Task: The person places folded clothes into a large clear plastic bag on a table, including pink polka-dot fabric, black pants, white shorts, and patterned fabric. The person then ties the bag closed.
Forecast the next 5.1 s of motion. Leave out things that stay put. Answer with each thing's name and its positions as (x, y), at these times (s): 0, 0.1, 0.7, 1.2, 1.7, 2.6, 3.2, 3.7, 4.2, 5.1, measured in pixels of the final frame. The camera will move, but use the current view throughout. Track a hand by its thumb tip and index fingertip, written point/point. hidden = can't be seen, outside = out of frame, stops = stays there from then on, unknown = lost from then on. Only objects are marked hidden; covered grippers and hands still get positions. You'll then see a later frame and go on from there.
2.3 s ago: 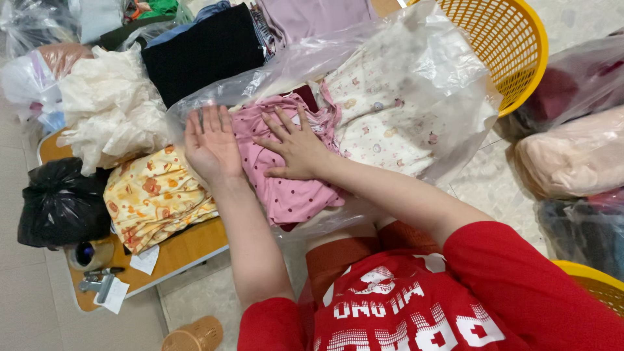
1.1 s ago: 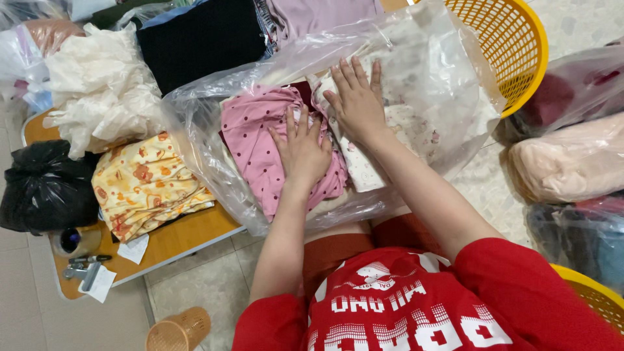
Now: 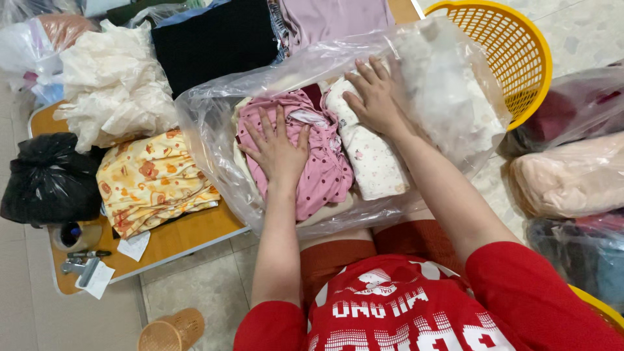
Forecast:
folded black pants and blue jeans stack: (215, 44) (215, 44) (221, 22) (218, 24) (220, 28) outside (309, 98) (296, 122) (279, 142) (287, 144)
left hand: (308, 129)/(279, 105) (308, 127)/(279, 104) (281, 31)/(255, 7) (292, 50)/(236, 4) (289, 51)/(235, 14) outside (270, 151)/(297, 112) (251, 145)/(247, 136) (230, 160)/(228, 139) (279, 145)/(258, 120)
right hand: (346, 97)/(347, 76) (346, 94)/(347, 74) (351, 87)/(353, 65) (353, 84)/(355, 60) (351, 83)/(355, 58) (347, 92)/(350, 68) (370, 59)/(323, 75) (338, 112)/(325, 111) (320, 124)/(305, 121) (344, 55)/(342, 33)

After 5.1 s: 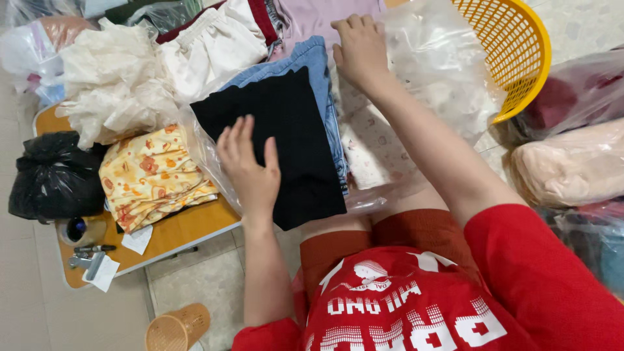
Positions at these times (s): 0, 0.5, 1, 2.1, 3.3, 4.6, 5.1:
large clear plastic bag: (356, 117) (360, 98) (359, 101) (351, 103) (334, 113) (305, 141) (316, 101)
folded black pants and blue jeans stack: (278, 141) (272, 112) (276, 130) stops
left hand: (272, 142)/(249, 118) (325, 125)/(314, 97) (324, 116)/(301, 78) (255, 93)/(258, 85) (157, 89)/(145, 99) (232, 224)/(239, 226) (246, 174)/(221, 156)
right hand: (337, 48)/(335, 25) outside (313, 6)/outside (288, 103)/(259, 68) (276, 164)/(273, 132) (282, 193)/(266, 158) (307, 212)/(270, 156)

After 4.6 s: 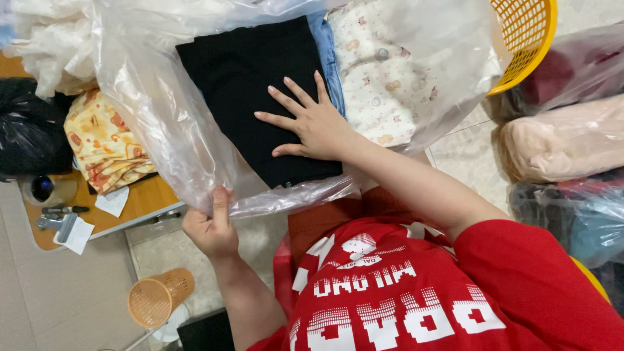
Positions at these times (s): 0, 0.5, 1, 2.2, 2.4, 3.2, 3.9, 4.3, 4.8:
large clear plastic bag: (302, 98) (320, 50) (320, 50) (320, 50) (320, 50) (325, 104) (336, 93) (321, 54) (305, 71)
left hand: (218, 189)/(225, 190) (234, 137)/(204, 113) (350, 70)/(336, 43) (342, 102)/(331, 76) (343, 116)/(334, 90) (296, 156)/(287, 134) (244, 170)/(243, 165) (220, 145)/(217, 138) (219, 148)/(223, 147)
right hand: (274, 156)/(257, 114) (300, 178)/(261, 113) (383, 66)/(387, 4) (381, 101)/(390, 48) (384, 118)/(394, 69) (416, 63)/(449, 20) (442, 4)/outside outside (392, 55)/(413, 3)

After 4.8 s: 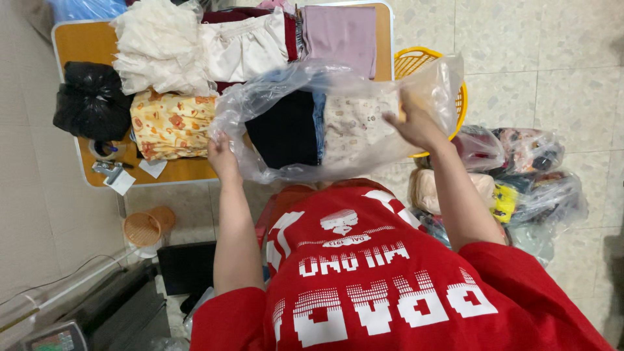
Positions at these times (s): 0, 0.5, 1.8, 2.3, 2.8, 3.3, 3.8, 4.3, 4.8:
large clear plastic bag: (331, 122) (336, 129) (320, 119) (295, 130) (325, 120) (343, 124) (343, 120) (347, 133) (355, 143)
folded white shorts and maroon clothes stack: (246, 49) (246, 49) (246, 49) (246, 49) (246, 49) (246, 49) (256, 58) (249, 55) (243, 55)
left hand: (223, 134)/(224, 133) (199, 138)/(192, 138) (255, 109)/(244, 94) (218, 140)/(216, 134) (249, 127)/(240, 118) (246, 138)/(248, 137) (238, 113)/(240, 109) (239, 113)/(242, 112) (239, 99)/(237, 92)
right hand: (384, 121)/(405, 89) (400, 168)/(398, 135) (303, 157)/(298, 139) (229, 123)/(217, 100) (250, 114)/(242, 104) (278, 50)/(287, 44) (278, 73)/(317, 56) (273, 69)/(305, 64) (269, 61)/(298, 63)

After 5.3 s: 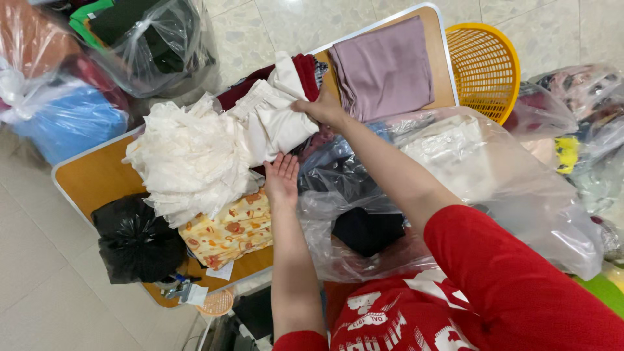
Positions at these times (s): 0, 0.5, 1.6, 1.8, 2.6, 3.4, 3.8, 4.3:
large clear plastic bag: (434, 195) (434, 195) (434, 195) (428, 177) (436, 173) (432, 179) (404, 165) (404, 165)
folded white shorts and maroon clothes stack: (276, 115) (303, 132) (377, 183) (378, 185) (389, 198) (384, 198) (371, 197) (389, 210)
left hand: (263, 161)/(283, 153) (267, 147)/(284, 133) (360, 198)/(350, 191) (359, 201)/(347, 199) (367, 209)/(357, 206) (359, 208)/(342, 203) (343, 208)/(330, 200) (366, 230)/(363, 217)
right hand: (292, 105)/(308, 85) (317, 141)/(342, 118) (414, 201)/(411, 207) (408, 150)/(400, 157) (445, 115)/(434, 105) (401, 126)/(382, 117) (385, 158)/(406, 135) (390, 149)/(376, 154)

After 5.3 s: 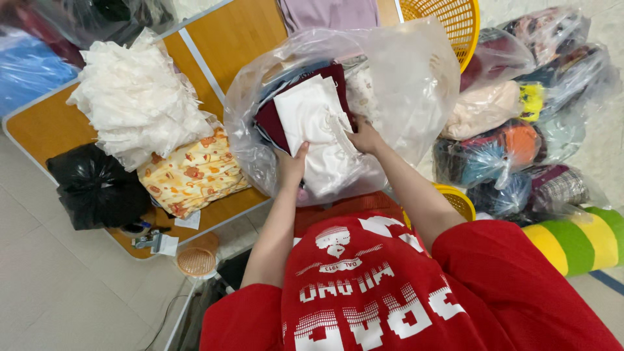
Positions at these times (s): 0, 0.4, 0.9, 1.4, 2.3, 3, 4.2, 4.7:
large clear plastic bag: (356, 112) (351, 121) (345, 120) (345, 120) (364, 115) (326, 127) (331, 133) (331, 133)
folded white shorts and maroon clothes stack: (314, 132) (292, 137) stops
left hand: (307, 142)/(270, 137) (279, 164)/(245, 160) (333, 172)/(331, 126) (326, 173)/(323, 126) (245, 167)/(210, 175) (140, 190)/(143, 176) (320, 153)/(321, 144) (319, 160)/(310, 129)
right hand: (341, 128)/(352, 109) (367, 165)/(386, 140) (336, 164)/(344, 124) (327, 161)/(330, 122) (434, 87)/(463, 59) (433, 68)/(467, 45) (352, 118)/(362, 85) (339, 125)/(344, 99)

